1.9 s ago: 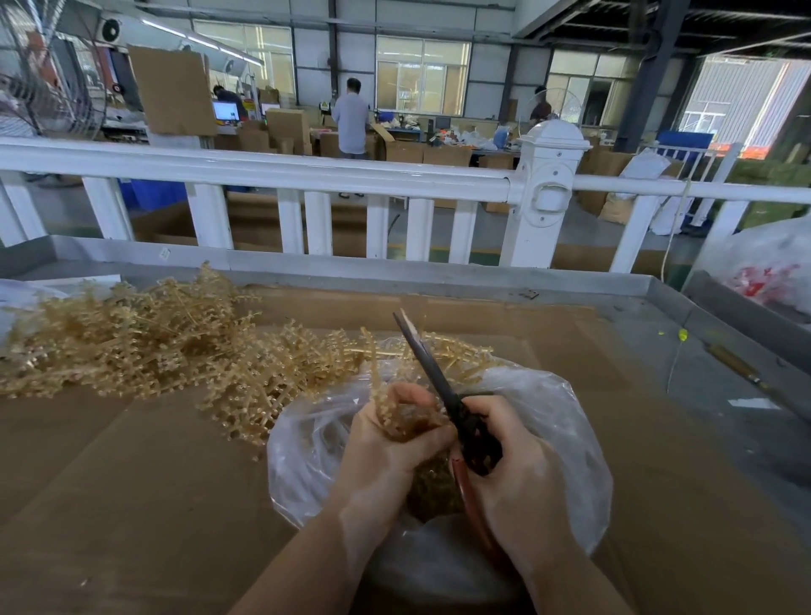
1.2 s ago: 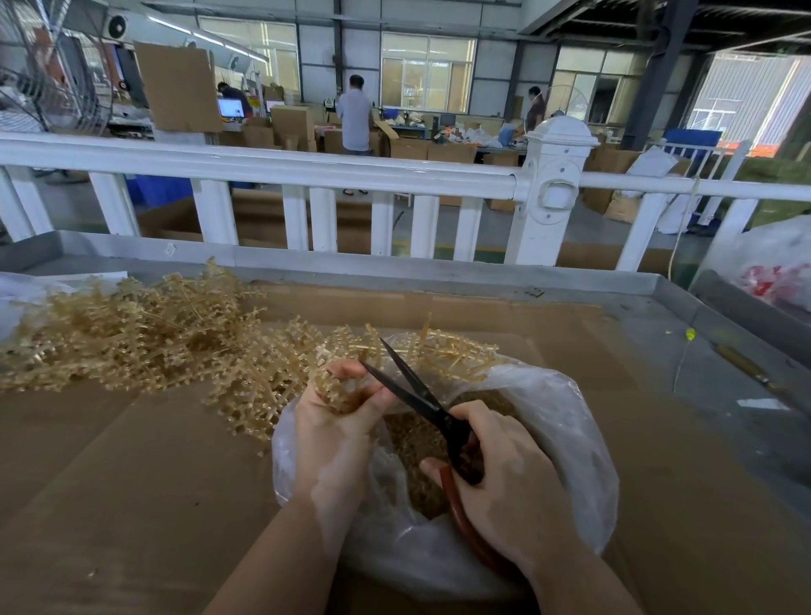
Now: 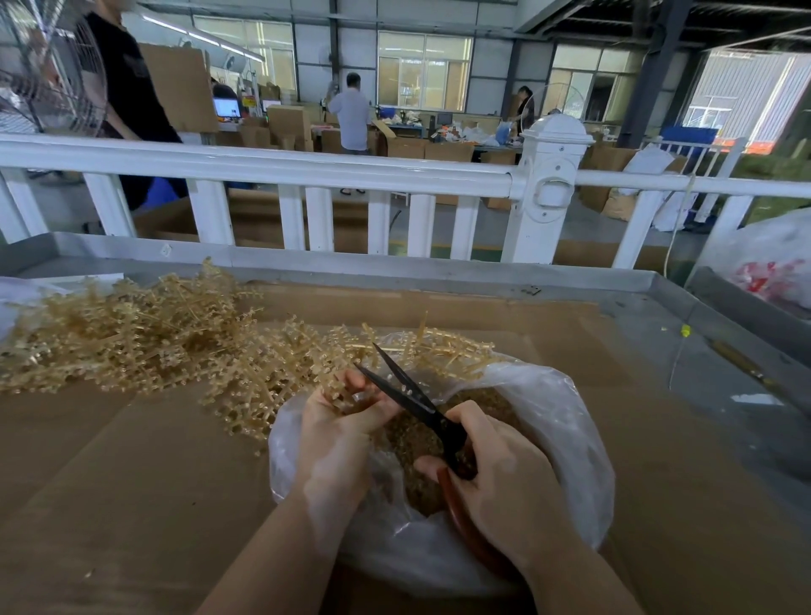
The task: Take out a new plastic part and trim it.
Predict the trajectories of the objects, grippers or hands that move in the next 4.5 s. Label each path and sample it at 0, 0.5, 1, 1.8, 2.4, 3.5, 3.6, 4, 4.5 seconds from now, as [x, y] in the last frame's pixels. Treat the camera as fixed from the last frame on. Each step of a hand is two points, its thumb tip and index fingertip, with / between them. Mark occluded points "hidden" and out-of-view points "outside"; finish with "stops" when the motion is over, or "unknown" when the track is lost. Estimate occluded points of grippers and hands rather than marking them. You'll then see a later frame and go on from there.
gold plastic sprig: [341, 388] [341, 382] [343, 385] [345, 385] [348, 388] [350, 392] [350, 392] [347, 398] [366, 404]
left hand: [401, 409]/[371, 388] [400, 407]/[385, 383] [406, 416]/[402, 396] [405, 418]/[404, 396] [407, 416]/[408, 389] [399, 404]/[383, 378] [397, 402]/[382, 373] [391, 405]/[387, 381] [415, 416]/[417, 401]

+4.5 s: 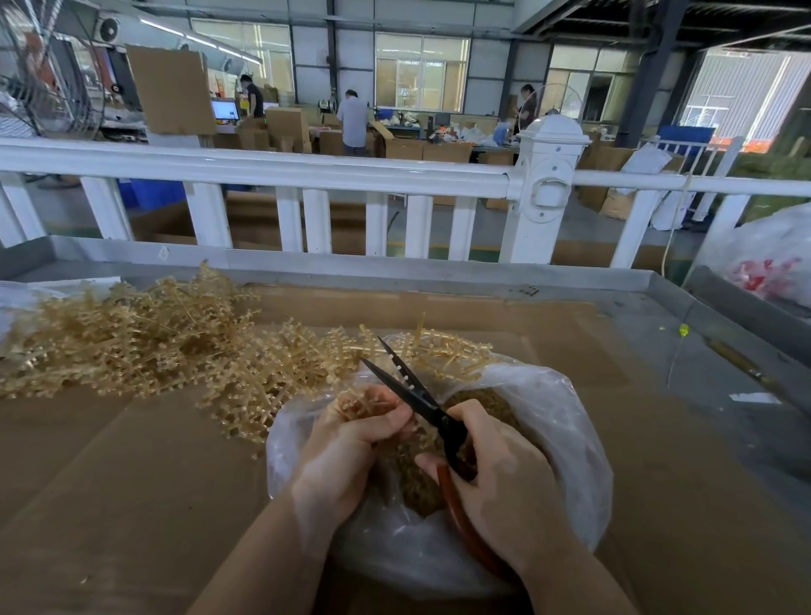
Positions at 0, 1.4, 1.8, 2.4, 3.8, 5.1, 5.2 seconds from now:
black scissors with red handles: [451, 431] [452, 436] [452, 437] [453, 439] [463, 409] [450, 423] [449, 423]
left hand: [412, 418]/[414, 403] [409, 415]/[416, 409] [411, 414]/[412, 407] [407, 413]/[410, 403] [421, 373]/[396, 370] [376, 374]/[373, 366] [372, 371]/[372, 361]
right hand: [414, 452]/[438, 433] [414, 457]/[445, 442] [411, 455]/[445, 442] [435, 460]/[441, 439] [452, 423]/[456, 402] [423, 449]/[442, 413] [423, 450]/[442, 414]

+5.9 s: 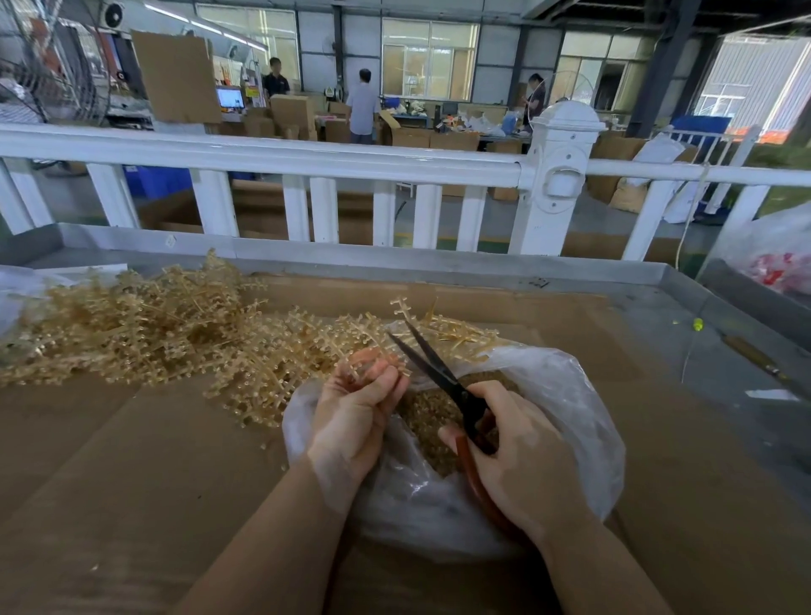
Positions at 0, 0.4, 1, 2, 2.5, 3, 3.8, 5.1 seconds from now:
black scissors with red handles: [470, 408] [464, 416] [465, 419] [485, 404] [488, 400] [492, 399] [466, 417] [457, 412]
gold plastic sprig: [384, 347] [381, 351] [384, 352] [389, 345] [393, 346] [394, 347] [386, 351] [384, 368]
left hand: [396, 376]/[386, 353] [404, 382]/[391, 359] [406, 388]/[392, 363] [389, 376]/[379, 349] [395, 382]/[390, 353] [405, 386]/[398, 361] [387, 362]/[389, 359] [395, 371]/[403, 371]
right hand: [441, 430]/[457, 400] [435, 441]/[452, 407] [430, 441]/[455, 415] [451, 420]/[472, 402] [453, 418]/[473, 392] [457, 413]/[475, 387] [435, 440]/[455, 410] [432, 424]/[454, 396]

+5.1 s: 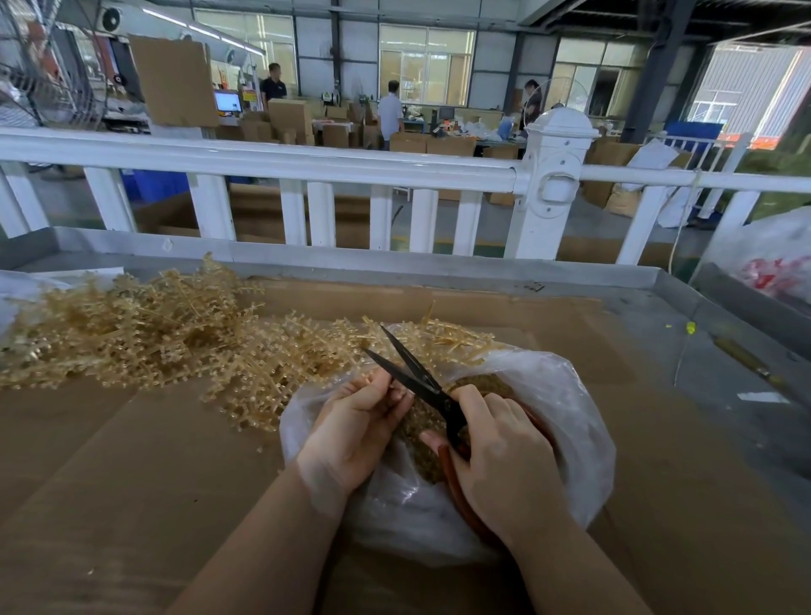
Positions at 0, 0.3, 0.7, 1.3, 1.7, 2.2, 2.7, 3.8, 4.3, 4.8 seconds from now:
gold plastic sprig: [380, 372] [381, 374] [383, 371] [386, 370] [391, 367] [389, 369] [391, 372] [398, 369] [405, 377] [407, 377]
left hand: [391, 374]/[399, 374] [392, 374]/[394, 379] [395, 375]/[403, 372] [395, 374]/[401, 377] [411, 387]/[404, 359] [387, 366]/[386, 367] [404, 382]/[406, 375] [401, 379]/[406, 370] [411, 383]/[417, 377] [410, 381]/[419, 376]

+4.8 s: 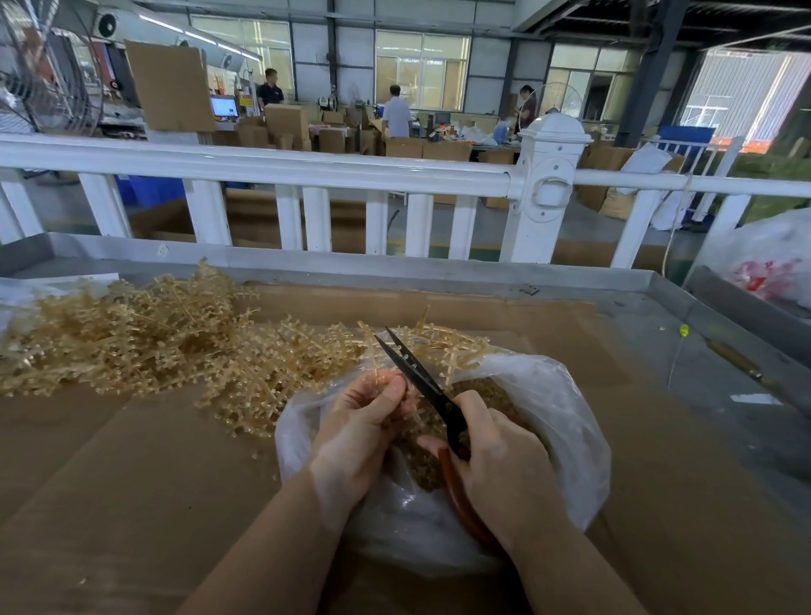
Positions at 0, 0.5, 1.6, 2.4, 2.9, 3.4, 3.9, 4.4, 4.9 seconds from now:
gold plastic sprig: [402, 382] [406, 386] [411, 391] [414, 396] [394, 384] [391, 376] [386, 374] stops
left hand: [405, 386]/[415, 380] [408, 388]/[408, 383] [415, 392]/[414, 390] [421, 399]/[417, 394] [386, 381]/[402, 373] [397, 390]/[387, 359] [403, 395]/[392, 359] [392, 392]/[379, 348] [397, 395]/[386, 353]

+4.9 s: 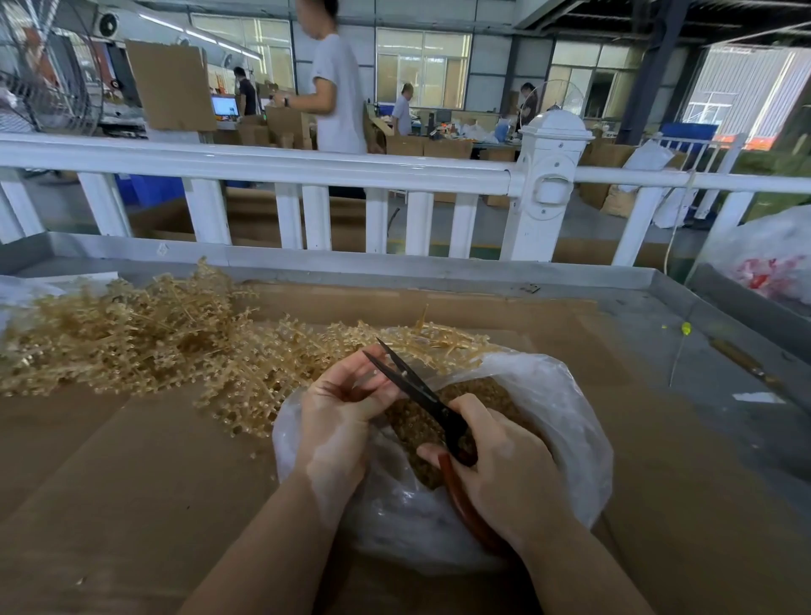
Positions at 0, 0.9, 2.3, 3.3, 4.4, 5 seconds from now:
gold plastic sprig: [381, 369] [378, 367] [389, 372] [397, 378] [399, 375] [391, 363]
left hand: [396, 394]/[384, 352] [391, 386]/[378, 346] [387, 382]/[371, 361] [400, 393]/[380, 371] [398, 389]/[395, 367] [387, 376]/[398, 368]

